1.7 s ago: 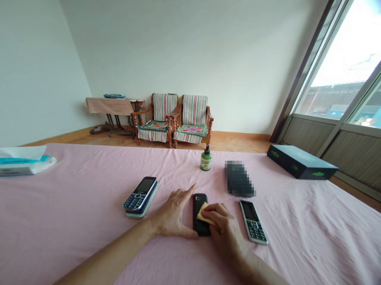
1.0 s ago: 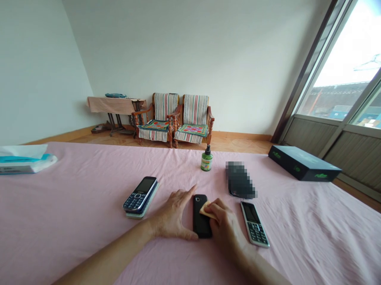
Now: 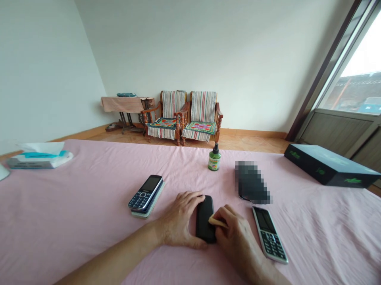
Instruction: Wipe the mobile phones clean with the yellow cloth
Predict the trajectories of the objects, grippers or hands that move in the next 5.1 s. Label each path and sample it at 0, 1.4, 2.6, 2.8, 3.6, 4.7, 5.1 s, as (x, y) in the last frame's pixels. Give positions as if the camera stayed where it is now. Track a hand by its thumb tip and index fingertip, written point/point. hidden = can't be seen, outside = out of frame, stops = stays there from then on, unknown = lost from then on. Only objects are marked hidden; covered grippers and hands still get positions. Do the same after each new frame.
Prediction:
yellow cloth: (216, 222) (226, 221) (218, 218) (224, 220) (285, 222) (296, 220) (296, 243)
black touchscreen phone: (205, 219) (203, 213) (204, 211) (203, 215) (206, 216) (272, 231) (274, 232)
left hand: (206, 247)/(208, 200) (202, 221)/(210, 209) (204, 221)/(213, 206) (209, 228)/(210, 209) (195, 244)/(221, 201) (281, 271)/(270, 205) (295, 267)/(283, 222)
right hand: (223, 229)/(214, 228) (227, 205)/(221, 205) (222, 218)/(211, 215) (230, 210)/(220, 206) (283, 201)/(280, 204) (298, 198)/(293, 203) (279, 212)/(280, 221)

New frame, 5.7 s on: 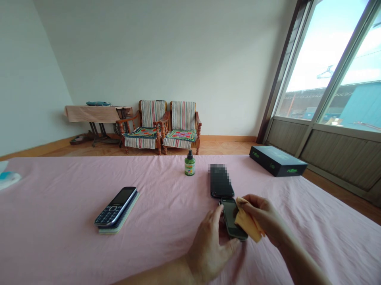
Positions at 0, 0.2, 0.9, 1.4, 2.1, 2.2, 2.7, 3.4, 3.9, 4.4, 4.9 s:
yellow cloth: (249, 222) (248, 222) (245, 212) (173, 255) (187, 238) (188, 237) (190, 233) (179, 198) (176, 211) (173, 209) (185, 209)
dark blue keypad phone with silver trim: (116, 206) (116, 206) (116, 206) (120, 203) (156, 220) (160, 221) (170, 224) (173, 228) (174, 229) (177, 229) (179, 232)
left hand: (240, 243)/(234, 208) (242, 249)/(238, 211) (178, 214)/(180, 191) (134, 199)/(127, 188) (159, 220)/(164, 197) (162, 222)/(167, 199) (166, 250)/(173, 198) (171, 259)/(177, 204) (171, 261)/(176, 207) (175, 258)/(175, 207) (177, 267)/(175, 204)
right hand: (237, 201)/(238, 208) (236, 200)/(238, 208) (242, 193)/(240, 195) (182, 239)/(166, 238) (191, 216)/(184, 218) (192, 215)/(186, 216) (195, 211)/(189, 213) (185, 200)/(177, 204) (185, 213)/(175, 218) (182, 210)/(170, 214) (191, 213)/(184, 217)

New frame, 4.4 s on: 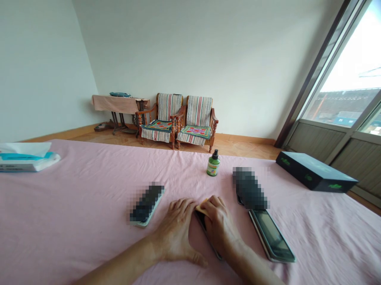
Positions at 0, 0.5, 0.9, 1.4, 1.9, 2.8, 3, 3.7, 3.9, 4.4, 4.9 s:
yellow cloth: (201, 209) (213, 211) (206, 210) (203, 210) (202, 209) (209, 204) (209, 210) (208, 204) (206, 210) (200, 207) (202, 201)
left hand: (207, 263)/(202, 207) (209, 273)/(202, 204) (211, 269)/(204, 209) (211, 267)/(204, 211) (210, 268)/(205, 210) (206, 261)/(213, 226) (207, 261)/(213, 233) (211, 259)/(214, 243) (208, 256)/(209, 248) (207, 253)/(206, 249) (206, 253)/(205, 250)
right hand: (210, 212)/(198, 214) (219, 217)/(212, 220) (211, 213)/(201, 216) (211, 213)/(201, 216) (210, 211)/(199, 215) (217, 208)/(207, 211) (216, 212)/(207, 218) (216, 209)/(206, 214) (214, 217)/(203, 221) (209, 216)/(198, 221) (211, 215)/(198, 217)

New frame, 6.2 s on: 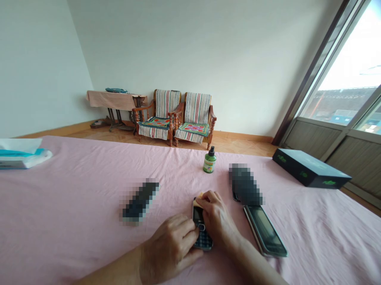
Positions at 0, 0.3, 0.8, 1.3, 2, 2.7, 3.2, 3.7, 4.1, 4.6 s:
yellow cloth: (198, 199) (202, 212) (204, 206) (207, 202) (210, 233) (207, 224) (208, 225) (207, 223) stops
left hand: (201, 251)/(198, 246) (202, 249)/(198, 247) (203, 250)/(199, 245) (202, 251)/(202, 240) (201, 250)/(201, 244) (201, 251)/(201, 243) (201, 255)/(202, 208) (201, 259)/(200, 201) (201, 258)/(200, 201) unknown
right hand: (207, 212)/(194, 214) (211, 218)/(199, 222) (211, 213)/(201, 212) (213, 207)/(200, 205) (220, 244)/(208, 247) (217, 229)/(206, 237) (219, 233)/(207, 239) (215, 230)/(202, 237) (216, 229)/(204, 234) (216, 232)/(203, 237)

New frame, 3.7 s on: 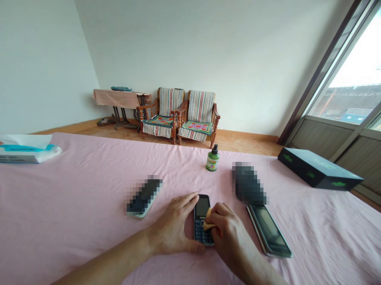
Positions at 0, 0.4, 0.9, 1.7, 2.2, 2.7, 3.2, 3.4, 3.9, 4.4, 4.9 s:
yellow cloth: (208, 220) (209, 220) (207, 219) (206, 218) (205, 217) (200, 218) (197, 224) (197, 222) (196, 228) (194, 227) (203, 233)
right hand: (216, 228)/(204, 233) (218, 226)/(206, 231) (218, 229)/(205, 234) (216, 228)/(202, 232) (215, 228)/(202, 231) (214, 230)/(200, 235) (209, 234)/(197, 241) (209, 235)/(196, 243) (210, 234)/(195, 241) (208, 238)/(192, 245) (215, 237)/(201, 246)

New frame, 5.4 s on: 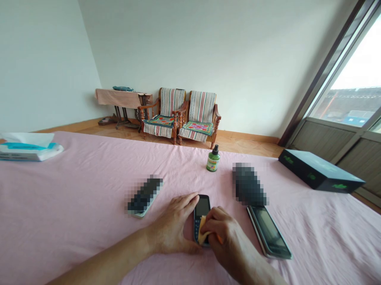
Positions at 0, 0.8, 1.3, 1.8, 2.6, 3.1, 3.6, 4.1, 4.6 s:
yellow cloth: (204, 231) (203, 217) (202, 217) (199, 220) (201, 224) (202, 229) (208, 230) (212, 229) (211, 228)
right hand: (215, 236)/(202, 246) (215, 224)/(199, 225) (208, 223)/(202, 232) (207, 223)/(197, 233) (214, 226)/(199, 235) (217, 236)/(200, 242) (218, 238)/(204, 244) (220, 237)/(209, 240) (220, 236)/(208, 234)

